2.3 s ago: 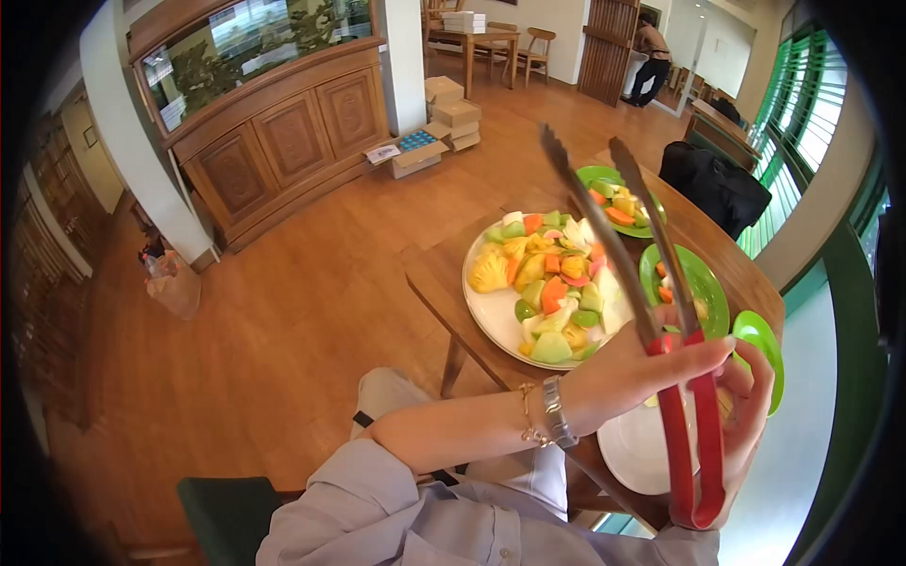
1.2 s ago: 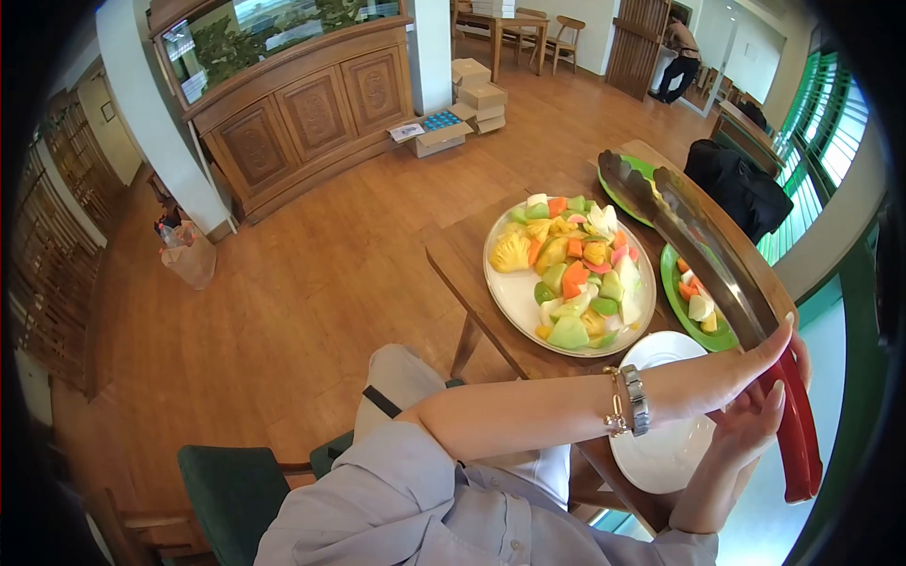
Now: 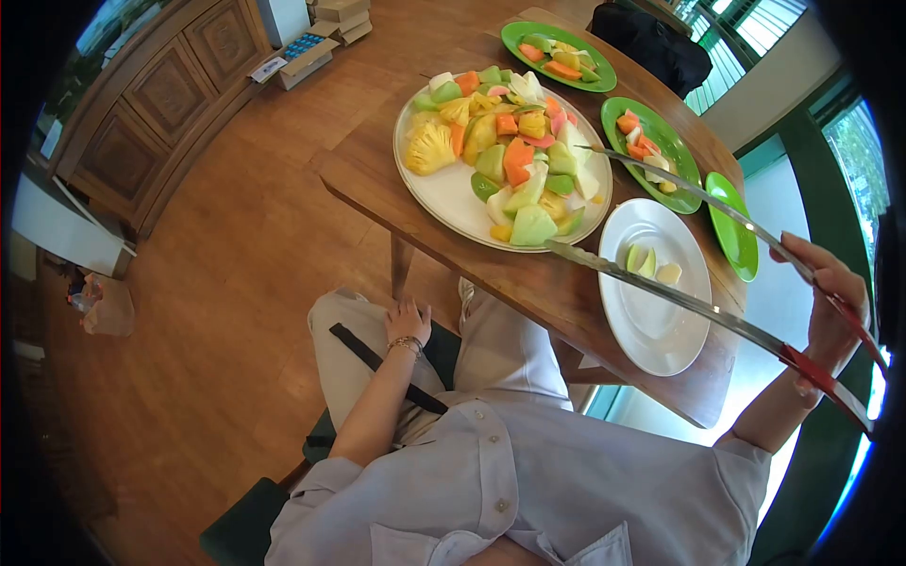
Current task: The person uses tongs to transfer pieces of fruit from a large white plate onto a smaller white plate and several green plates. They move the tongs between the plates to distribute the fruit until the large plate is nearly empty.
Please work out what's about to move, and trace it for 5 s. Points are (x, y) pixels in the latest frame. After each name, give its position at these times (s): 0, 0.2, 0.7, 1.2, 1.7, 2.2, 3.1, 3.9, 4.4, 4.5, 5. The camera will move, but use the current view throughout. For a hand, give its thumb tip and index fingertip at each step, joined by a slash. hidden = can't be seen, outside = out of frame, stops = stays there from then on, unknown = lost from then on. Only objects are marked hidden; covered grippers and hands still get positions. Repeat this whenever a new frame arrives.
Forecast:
metal tongs with red handles: (743, 283) (742, 272) (716, 213) (681, 123) (653, 123) (578, 48) (655, 71) (645, 73) (721, 122) (744, 159) (775, 217)
broad light green fruit chunk: (532, 225) (532, 225) (525, 214) (508, 205) (506, 206) (506, 201) (510, 180) (535, 145) (622, 140) (652, 177) (658, 319)
right hand: (789, 413)/(820, 271) (788, 398)/(812, 245) (756, 317)/(753, 161) (772, 203)/(673, 41) (731, 194)/(606, 27) (648, 89)/outside (713, 52)/(668, 23) (704, 25)/(679, 31) (797, 94)/(773, 89) (816, 135)/(794, 128) (835, 195)/(815, 184)

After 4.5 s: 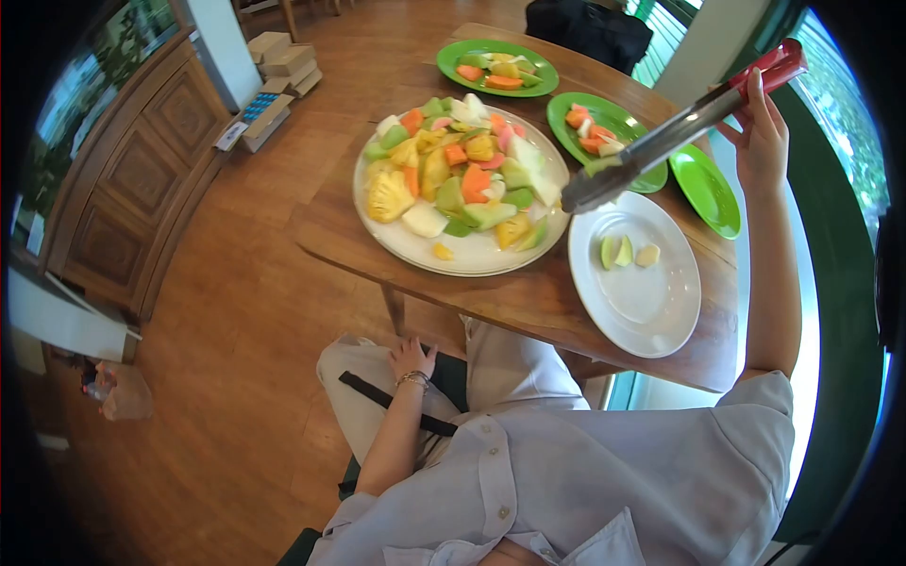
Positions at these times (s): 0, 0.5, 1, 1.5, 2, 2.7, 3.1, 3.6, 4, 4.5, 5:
metal tongs with red handles: (689, 125) (734, 173) (714, 138) (680, 126) (742, 173) (732, 179) (682, 128) (661, 123) (662, 122) (673, 131) (669, 127)
broad light green fruit chunk: (600, 170) (635, 305) stops
thin green fruit slice: (532, 236) (532, 236) (532, 236) (534, 233) (596, 236) (615, 278) stops
long pale green fruit slice: (490, 214) (490, 214) (490, 214) (490, 214) (490, 214) (490, 214) (490, 214) (486, 219) (484, 228) (479, 224) (472, 226)
right hand: (757, 77)/(733, 76) (790, 131)/(768, 126) (790, 131)/(739, 78) (732, 134)/(678, 69) (831, 167)/(785, 107) (830, 174)/(781, 108) (745, 136)/(698, 72) (718, 126)/(671, 63) (719, 121)/(674, 62) (738, 145)/(687, 65) (738, 142)/(679, 60)

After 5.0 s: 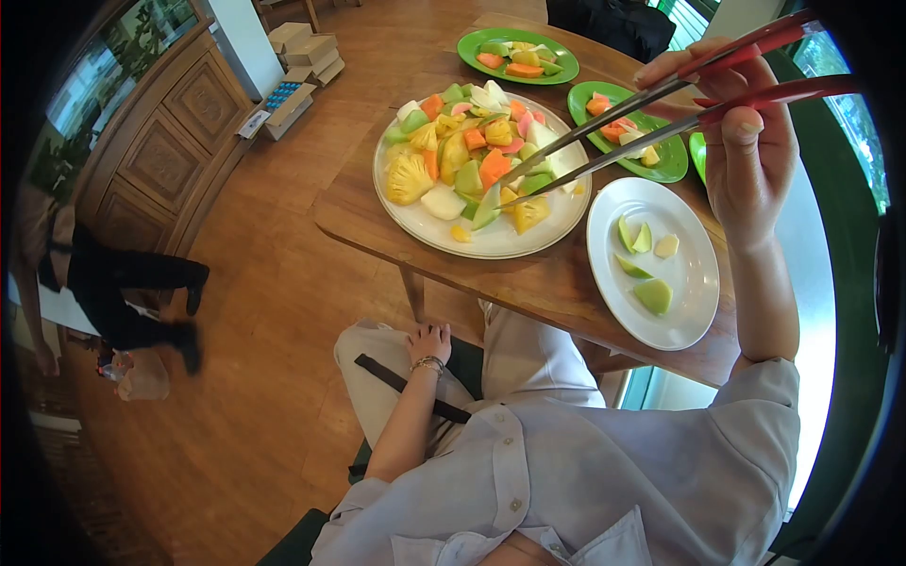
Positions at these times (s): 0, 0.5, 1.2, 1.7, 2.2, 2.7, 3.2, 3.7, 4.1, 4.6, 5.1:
metal tongs with red handles: (679, 103) (663, 89) (634, 110) (565, 101) (693, 136) (778, 176) (770, 184) (719, 133) (714, 129) (717, 130) (743, 192)
long pale green fruit slice: (488, 207) (479, 213) (434, 231) (441, 209) (504, 188) (658, 205) stops
white fruit wedge: (569, 167) (569, 167) (569, 167) (569, 167) (569, 167) (569, 167) (569, 167) (569, 167) (574, 167) (576, 166) (631, 227)
left hand: (447, 324)/(437, 324) (446, 324)/(438, 325) (443, 323)/(437, 321) (453, 332)/(442, 325) (466, 343)/(445, 325) (467, 361)/(447, 330) stops
right hand: (748, 116)/(688, 38) (742, 102)/(675, 28) (754, 90)/(675, 31) (625, 80)/(580, 35) (824, 132)/(777, 70) (817, 167)/(808, 141) (846, 199)/(827, 144) (750, 131)/(734, 106) (743, 126)/(730, 105) (754, 128)/(743, 108) (825, 173)/(801, 139)

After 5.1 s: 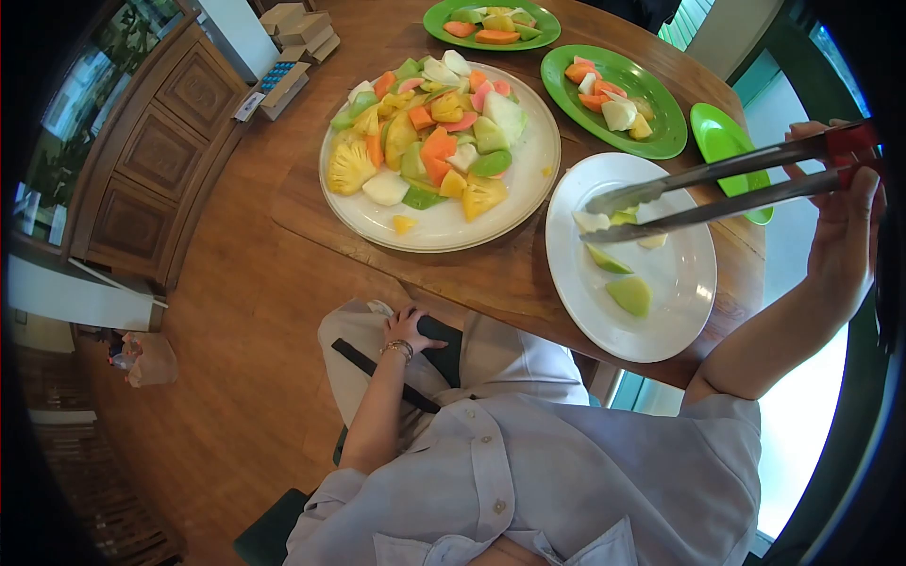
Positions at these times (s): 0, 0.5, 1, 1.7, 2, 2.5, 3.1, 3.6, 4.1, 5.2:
metal tongs with red handles: (750, 181) (746, 172) (701, 167) (701, 170) (720, 167) (766, 203) (763, 223) (692, 176) (676, 110) (676, 104)
white fruit wedge: (592, 221) (592, 245) stops
dark green-skinned fruit slice: (491, 163) (491, 163) (491, 163) (509, 170) (533, 173) (617, 197) (613, 210) stops
yellow pineapple chunk: (483, 197) (483, 197) (483, 197) (483, 197) (483, 197) (483, 197) (483, 197) (483, 197) (479, 192) (526, 168)

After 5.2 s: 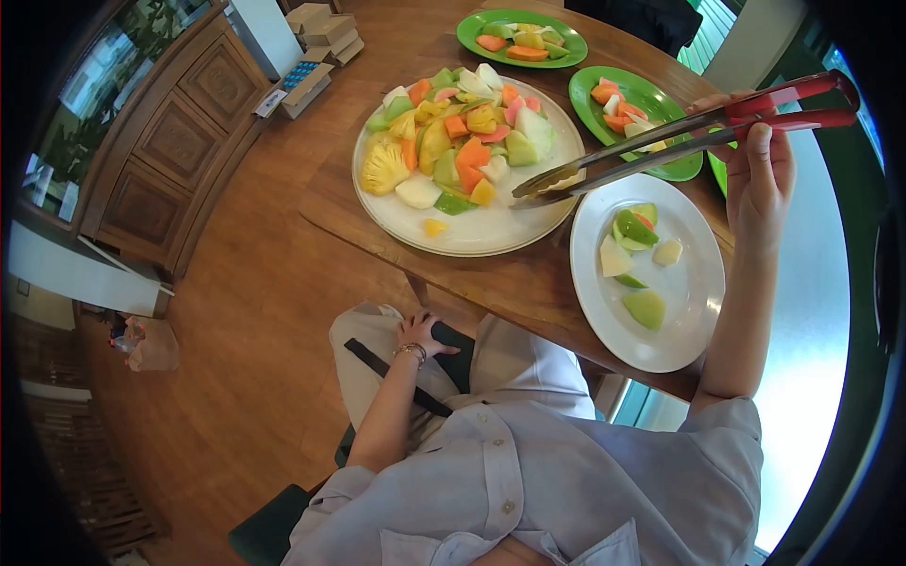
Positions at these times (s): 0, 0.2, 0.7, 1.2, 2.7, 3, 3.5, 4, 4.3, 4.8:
metal tongs with red handles: (698, 132) (696, 133) (729, 140) (717, 129) (703, 126) (715, 127) (767, 225) (739, 153) (714, 129) (719, 150)
yellow pineapple chunk: (556, 183) (557, 185) (552, 182) (547, 180) (545, 166) (553, 155) (629, 245) stops
light green fruit cube: (521, 149) (521, 149) (521, 149) (521, 149) (521, 149) (521, 149) (521, 149) (521, 149) (526, 147) (530, 175)
right hand: (761, 119)/(728, 94) (760, 118)/(726, 93) (812, 154)/(777, 92) (783, 132)/(755, 91) (764, 110)/(745, 98) (785, 117)/(768, 102) (859, 237)/(833, 154) (870, 201)/(844, 133) (764, 149)/(753, 92) (759, 172)/(746, 98)

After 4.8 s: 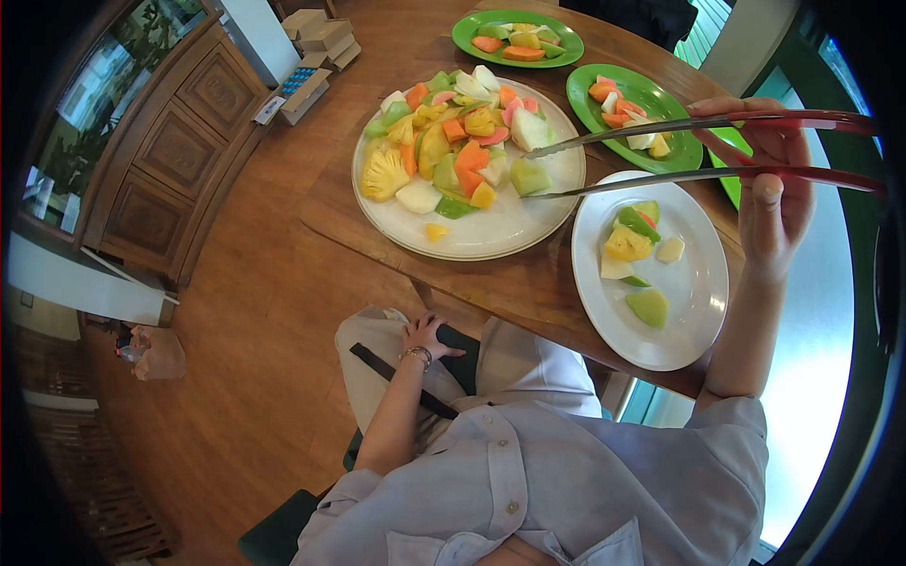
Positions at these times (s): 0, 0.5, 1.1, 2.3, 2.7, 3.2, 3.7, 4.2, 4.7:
metal tongs with red handles: (719, 147) (713, 132) (724, 122) (708, 102) (692, 109) (689, 108) (686, 108) (716, 82) (704, 75)
light green fruit cube: (529, 177) (534, 173) (567, 143) hidden hidden hidden hidden hidden hidden
large pale greenish-white fruit wedge: (531, 130) (531, 130) (531, 130) (531, 130) (526, 126) (535, 124) (569, 148) (587, 102) (587, 102)
right hand: (760, 170)/(745, 93) (761, 140)/(742, 95) (793, 122)/(777, 99) (774, 100)/(756, 87) (741, 96)/(728, 85) (751, 87)/(737, 88) (751, 86)/(737, 94) (774, 72)/(761, 81) (778, 65)/(763, 67)

